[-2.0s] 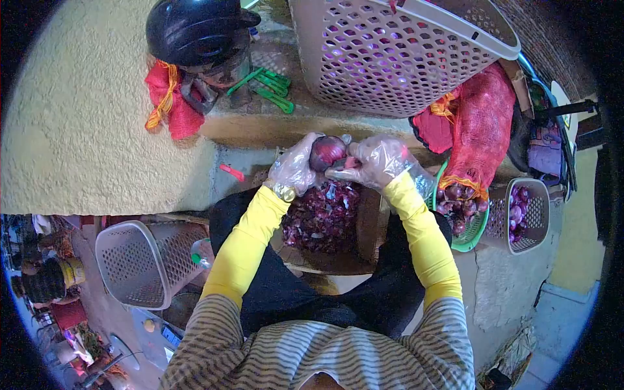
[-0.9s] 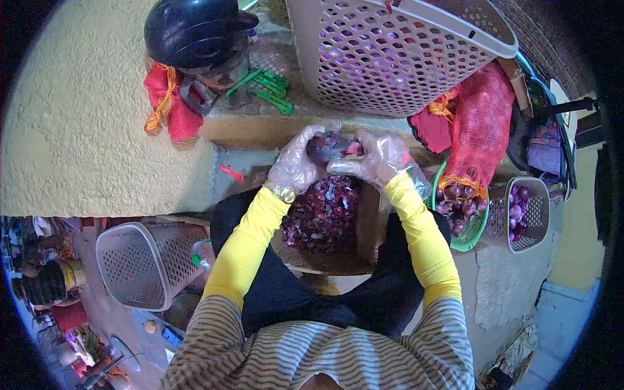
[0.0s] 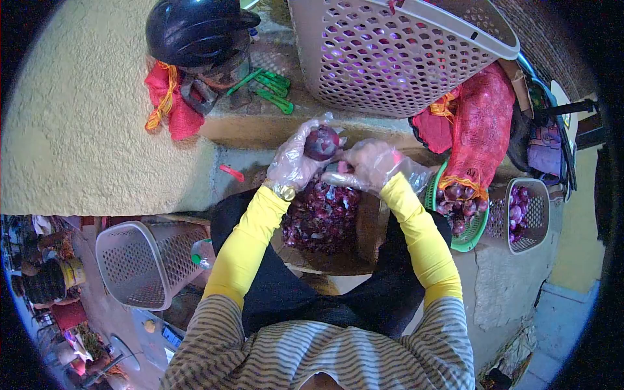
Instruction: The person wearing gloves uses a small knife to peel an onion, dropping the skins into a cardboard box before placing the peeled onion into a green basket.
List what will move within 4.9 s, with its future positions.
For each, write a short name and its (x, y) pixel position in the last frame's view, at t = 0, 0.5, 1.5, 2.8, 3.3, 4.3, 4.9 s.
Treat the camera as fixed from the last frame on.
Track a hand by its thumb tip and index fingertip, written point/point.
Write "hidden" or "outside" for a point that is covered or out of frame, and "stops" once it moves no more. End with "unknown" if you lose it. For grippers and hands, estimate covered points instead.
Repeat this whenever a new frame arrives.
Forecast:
small knife with pink handle: (344, 167) (354, 149) (343, 170) (345, 163) (383, 198) (476, 370) (501, 367)
left hand: (309, 121)/(325, 119) (318, 131)/(334, 129) (337, 157)/(324, 131) (305, 121)/(312, 119) (300, 118)/(312, 118) (311, 126)/(317, 119) (316, 128)/(322, 117)
right hand: (328, 180)/(349, 168) (332, 169)/(359, 151) (327, 182)/(347, 169) (327, 176)/(341, 172) (414, 166)/(400, 170) (520, 355)/(508, 357) (527, 374)/(534, 362)

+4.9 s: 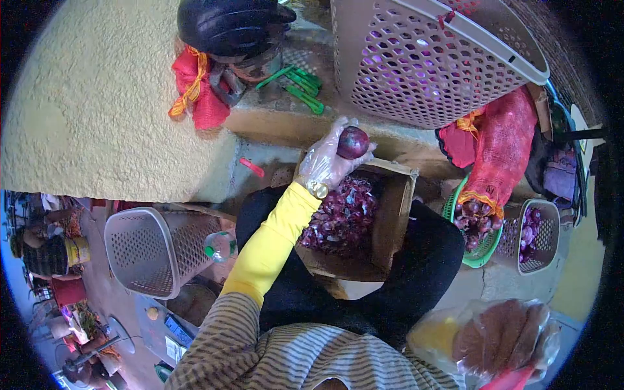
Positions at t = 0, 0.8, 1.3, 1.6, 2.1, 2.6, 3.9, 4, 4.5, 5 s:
small knife with pink handle: (509, 378) (525, 304) (392, 147) (382, 150) (380, 152) (381, 151) (379, 172) (377, 172) (383, 153) (383, 151)
left hand: (353, 132)/(354, 121) (350, 131)/(354, 120) (368, 160)/(359, 122) (367, 166)/(355, 125) (369, 169)/(353, 125) (366, 166)/(356, 125) (334, 120)/(354, 120) (336, 121)/(355, 121) (359, 144)/(358, 126) (348, 125)/(363, 122)

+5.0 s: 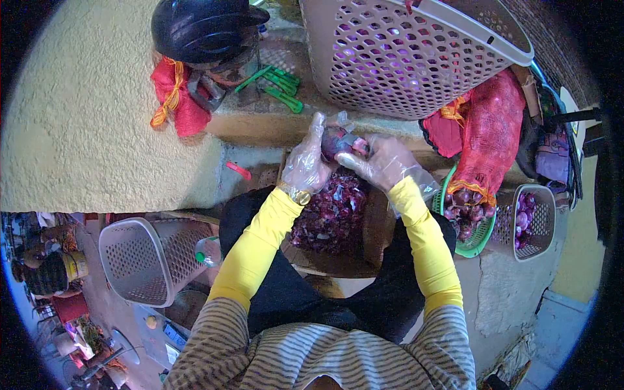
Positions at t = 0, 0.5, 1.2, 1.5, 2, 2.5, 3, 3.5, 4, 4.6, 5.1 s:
small knife with pink handle: (361, 146) (350, 172) (363, 144) (362, 146) (356, 159) (362, 145) (360, 150) (344, 175) (366, 145) stops
left hand: (323, 122)/(340, 118) (327, 131)/(320, 112) (329, 133)/(334, 125) (332, 140)/(326, 124) (335, 141)/(332, 116) (346, 169)/(322, 116) (347, 165)/(328, 119) (324, 132)/(328, 119) (323, 119)/(340, 117) (316, 113)/(342, 112) (321, 114)/(344, 113)
right hand: (338, 163)/(369, 157) (334, 185)/(360, 171) (338, 171)/(366, 147) (340, 166)/(366, 153) (340, 169)/(360, 163) (338, 172)/(362, 147) (339, 167)/(362, 155) (332, 187)/(352, 172) (341, 163)/(369, 149) (341, 161)/(370, 146) (345, 152)/(365, 145)

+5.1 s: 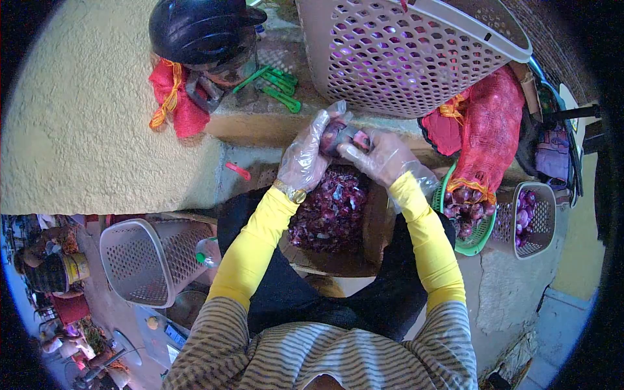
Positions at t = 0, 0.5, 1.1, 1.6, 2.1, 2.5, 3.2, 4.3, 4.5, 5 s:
red onion: (334, 138) (330, 140) (317, 135) (320, 134) (323, 137) (322, 136) (330, 137) (334, 135) stops
small knife with pink handle: (361, 140) (350, 163) (340, 197) (339, 198) (360, 145) (360, 134) (367, 135) stops
left hand: (319, 113)/(341, 112) (329, 137)/(332, 114) (302, 114)/(321, 119) (296, 113)/(317, 119) (313, 125)/(314, 115) (341, 149)/(308, 112) (322, 123)/(331, 117) (333, 124)/(326, 108) (338, 135)/(331, 96) (339, 122)/(330, 105)
right hand: (343, 151)/(363, 144) (335, 171)/(357, 167) (329, 215)/(355, 197) (337, 221)/(355, 195) (341, 167)/(356, 152) (356, 141)/(351, 144) (344, 160)/(362, 134) (346, 151)/(365, 130) stops

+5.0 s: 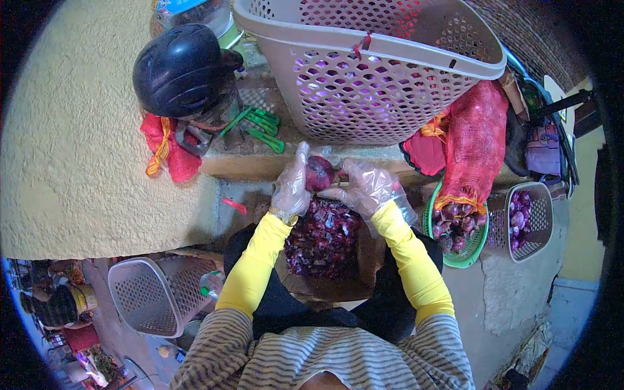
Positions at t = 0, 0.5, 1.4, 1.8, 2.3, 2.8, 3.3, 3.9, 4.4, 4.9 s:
red onion: (318, 174) (315, 167) (304, 163) (297, 159) (306, 156) (308, 156) (304, 156) stops
small knife with pink handle: (343, 175) (344, 170) (337, 168) (335, 168) (337, 159) (337, 159) (335, 162) (329, 161) (331, 168) (333, 172)
left hand: (317, 165)/(309, 146) (305, 151)/(316, 143) (292, 148)/(302, 129) (282, 147)/(290, 129) (281, 139)/(290, 128) (296, 138)/(299, 132) (290, 139)/(295, 130) (278, 144)/(294, 136) (291, 147)/(306, 138) (296, 152)/(310, 136)
right hand: (323, 193)/(340, 171) (324, 188)/(343, 169) (318, 183)/(338, 165) (312, 183)/(332, 159) (311, 178)/(341, 165) (315, 178)/(342, 166) (313, 177)/(339, 165) (309, 174)/(330, 159) (311, 176)/(327, 158) (316, 177)/(333, 155)

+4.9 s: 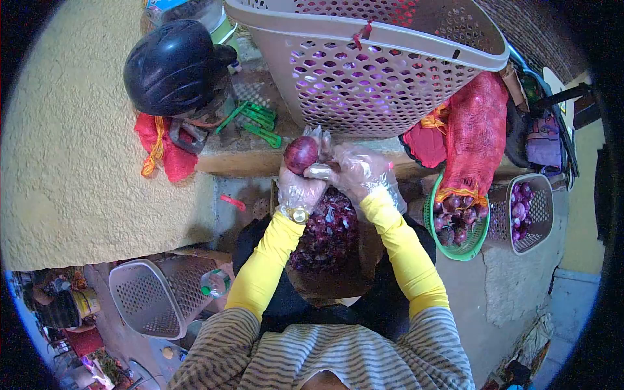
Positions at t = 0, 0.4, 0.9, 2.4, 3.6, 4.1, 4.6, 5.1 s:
red onion: (301, 155) (299, 155) (309, 162) (320, 167) (306, 157) (304, 164) (309, 166) (310, 166)
small knife with pink handle: (333, 167) (334, 166) (334, 162) (342, 163) (329, 198) (325, 208) (337, 171) (334, 171)
left hand: (294, 147)/(308, 130) (291, 147)/(304, 129) (293, 147)/(317, 139) (300, 143)/(328, 149) (282, 135)/(310, 140) (277, 134)/(311, 138) (286, 133)/(317, 148) (289, 136)/(318, 151)
right hand: (316, 173)/(333, 149) (314, 174)/(335, 158) (310, 182)/(330, 158) (320, 190)/(342, 167) (315, 215)/(338, 199) (316, 232)/(334, 208) (315, 189)/(341, 176) (314, 186)/(338, 175)

